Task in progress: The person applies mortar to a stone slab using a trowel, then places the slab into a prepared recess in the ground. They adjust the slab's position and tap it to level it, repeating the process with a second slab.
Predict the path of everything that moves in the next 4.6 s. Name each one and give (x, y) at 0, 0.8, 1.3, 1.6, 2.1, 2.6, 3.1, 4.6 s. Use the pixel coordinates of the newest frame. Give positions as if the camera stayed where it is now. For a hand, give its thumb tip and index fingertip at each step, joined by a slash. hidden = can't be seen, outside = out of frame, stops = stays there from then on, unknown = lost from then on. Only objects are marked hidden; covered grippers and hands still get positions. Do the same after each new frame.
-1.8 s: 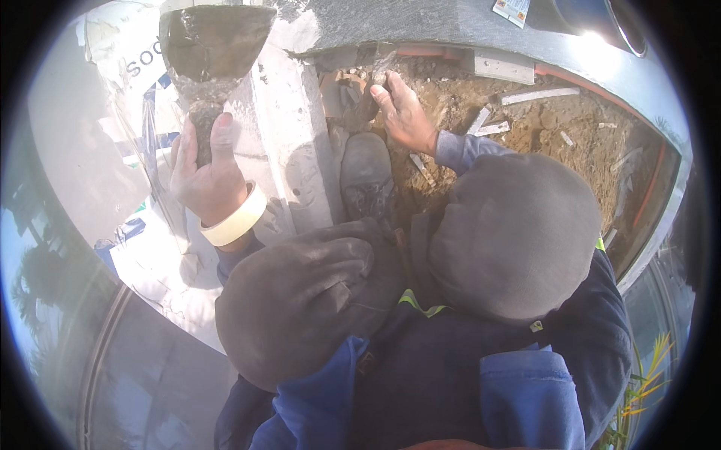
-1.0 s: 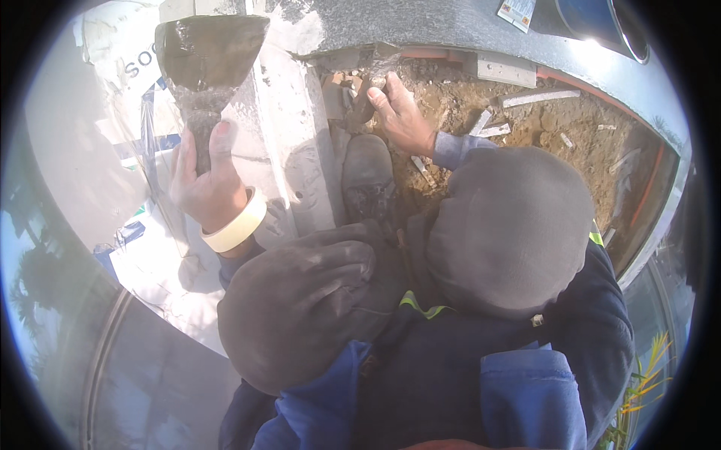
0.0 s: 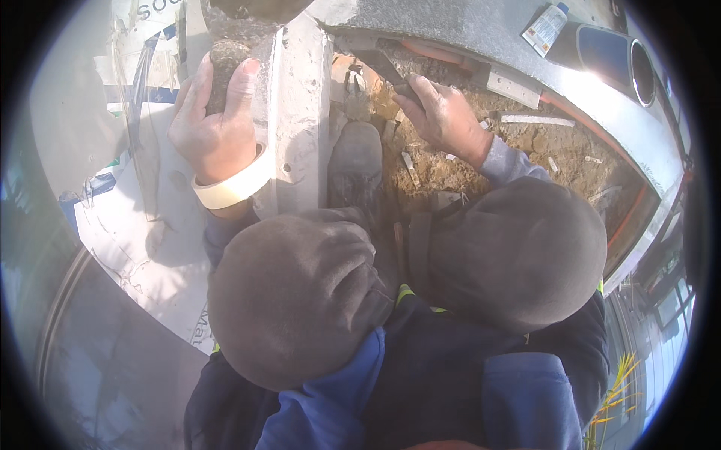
wide putty knife: (239, 28) (255, 24) (262, 17) (253, 33) (252, 28) (243, 43) (236, 52) (241, 29)
narrow putty knife: (390, 74) (483, 90) (501, 94) (487, 74) (375, 61) (417, 5) (390, 1) (471, 18)
left hand: (253, 64)/(216, 58) (258, 65)/(228, 54) (269, 61)/(238, 50) (272, 63)/(229, 59) (261, 65)/(230, 57) (266, 54)/(226, 49) (253, 64)/(214, 63) (247, 67)/(218, 60)
right hand: (400, 101)/(407, 89) (473, 112)/(483, 112) (518, 114)/(512, 112) (496, 91)/(493, 89) (398, 79)/(400, 74) (442, 7)/outside outside (498, 31)/(476, 13)

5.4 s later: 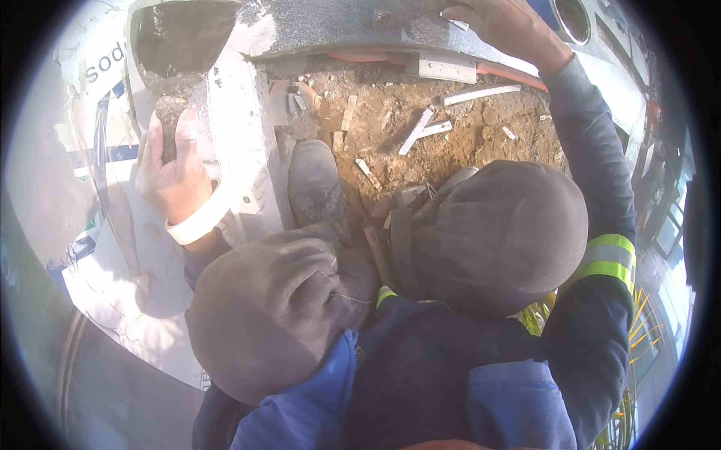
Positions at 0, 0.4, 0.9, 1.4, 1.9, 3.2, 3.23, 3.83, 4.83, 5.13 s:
wide putty knife: (177, 74) (174, 74) (172, 72) (169, 78) (166, 77) (160, 80) (161, 80) (161, 76) (177, 27) hidden
narrow putty knife: (437, 20) (430, 22) (364, 52) (287, 80) (342, 75) (331, 76) (335, 76) (394, 78) (427, 102) (465, 92)
left hand: (188, 115)/(162, 117) (187, 119)/(161, 121) (186, 110)/(159, 110) (184, 116)/(152, 123) (183, 114)/(155, 126) (177, 118)/(149, 128) (177, 118)/(149, 127) (179, 110)/(149, 123) (186, 70)/(146, 77) outside
right hand: (444, 19)/(430, 2) (455, 25)/(440, 12) (388, 68)/(388, 66) (297, 101)/(308, 93) (344, 93)/(349, 87) (343, 97)/(344, 84) (344, 94)/(345, 81) (392, 94)/(391, 97) (426, 115)/(428, 101) (469, 115)/(473, 83)

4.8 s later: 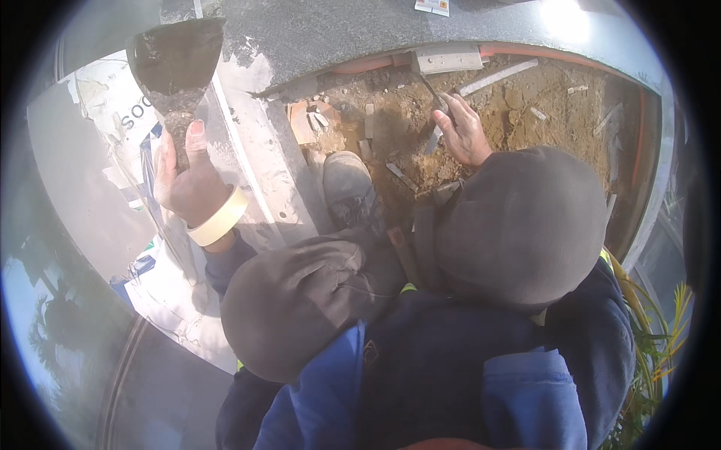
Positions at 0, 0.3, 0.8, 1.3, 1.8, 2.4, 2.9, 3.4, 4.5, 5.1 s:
wide putty knife: (177, 90) (131, 37) hidden hidden hidden hidden hidden hidden hidden hidden
narrow putty knife: (435, 96) (457, 79) outside hidden hidden hidden hidden hidden hidden hidden
left hand: (194, 124)/(166, 133) (151, 23)/(142, 29) unknown
right hand: (436, 109)/(437, 93) (468, 101)/(464, 67) (542, 9)/outside unknown

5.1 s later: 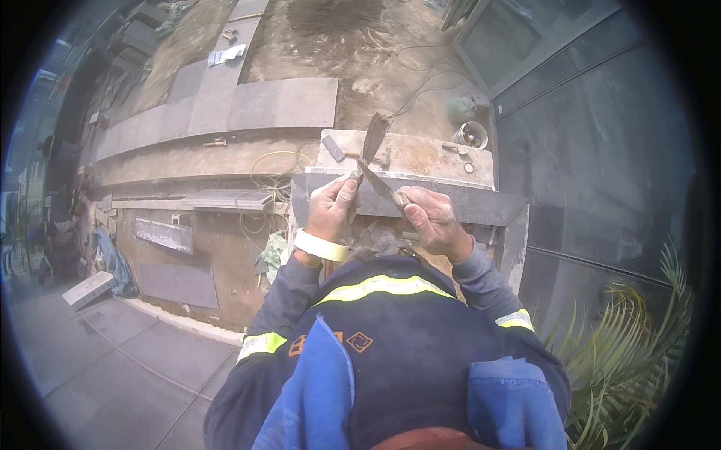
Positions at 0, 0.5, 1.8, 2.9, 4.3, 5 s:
wide putty knife: (370, 152) (345, 150) (254, 161) (307, 155) (289, 218) (299, 203)
narrow putty knife: (385, 189) (362, 135) (346, 145) (351, 177) (379, 197) (369, 240)
left hand: (356, 183)/(363, 180) (338, 185)/(333, 171) (273, 192)/(261, 185) (315, 200)/(296, 179) (298, 239)/(286, 235) (305, 215)/(298, 217)
right hand: (423, 193)/(407, 184) (362, 167)/(363, 138) (370, 162)/(354, 156) (369, 193)/(356, 192) (393, 213)/(384, 201) (376, 245)/(374, 239)

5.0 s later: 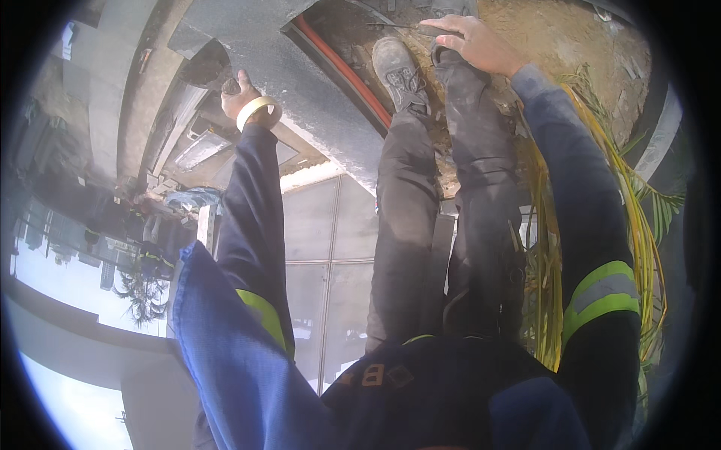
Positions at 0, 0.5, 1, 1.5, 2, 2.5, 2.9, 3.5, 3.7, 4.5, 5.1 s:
narrow putty knife: (415, 28) (372, 13) (339, 5) (313, 1) outside outside (304, 1) (319, 15) outside (317, 38) (306, 31)
right hand: (441, 37)/(426, 19) (403, 33)/(392, 23) (346, 10)/(328, 7) (319, 12)/(305, 7) (327, 7)/(316, 3) (318, 1)/outside (311, 6)/outside (328, 12)/(316, 3) (328, 8)/outside (331, 45)/(324, 32) (322, 40)/(316, 29)

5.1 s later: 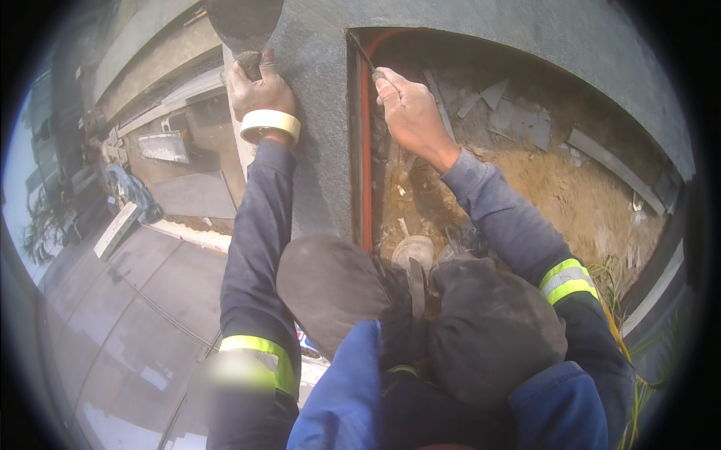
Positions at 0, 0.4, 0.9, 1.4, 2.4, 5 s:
wide putty knife: (246, 32) (249, 30) (251, 37) (250, 47) (250, 46) (243, 331)
narrow putty knife: (370, 63) (384, 70) (390, 19) (378, 24) (420, 96) (663, 280)
strip of masking tape: hidden hidden hidden hidden (406, 110) (617, 241)
left hand: (271, 51)/(250, 61) (269, 50)/(248, 59) (272, 51)/(257, 59) (274, 50)/(257, 58) (271, 51)/(255, 57) (269, 350)/(254, 339)
right hand: (381, 86)/(380, 72) (383, 87)/(387, 80) (362, 44)/(381, 31) (359, 39)/(380, 28) (425, 115)/(434, 104) (652, 307)/(663, 294)

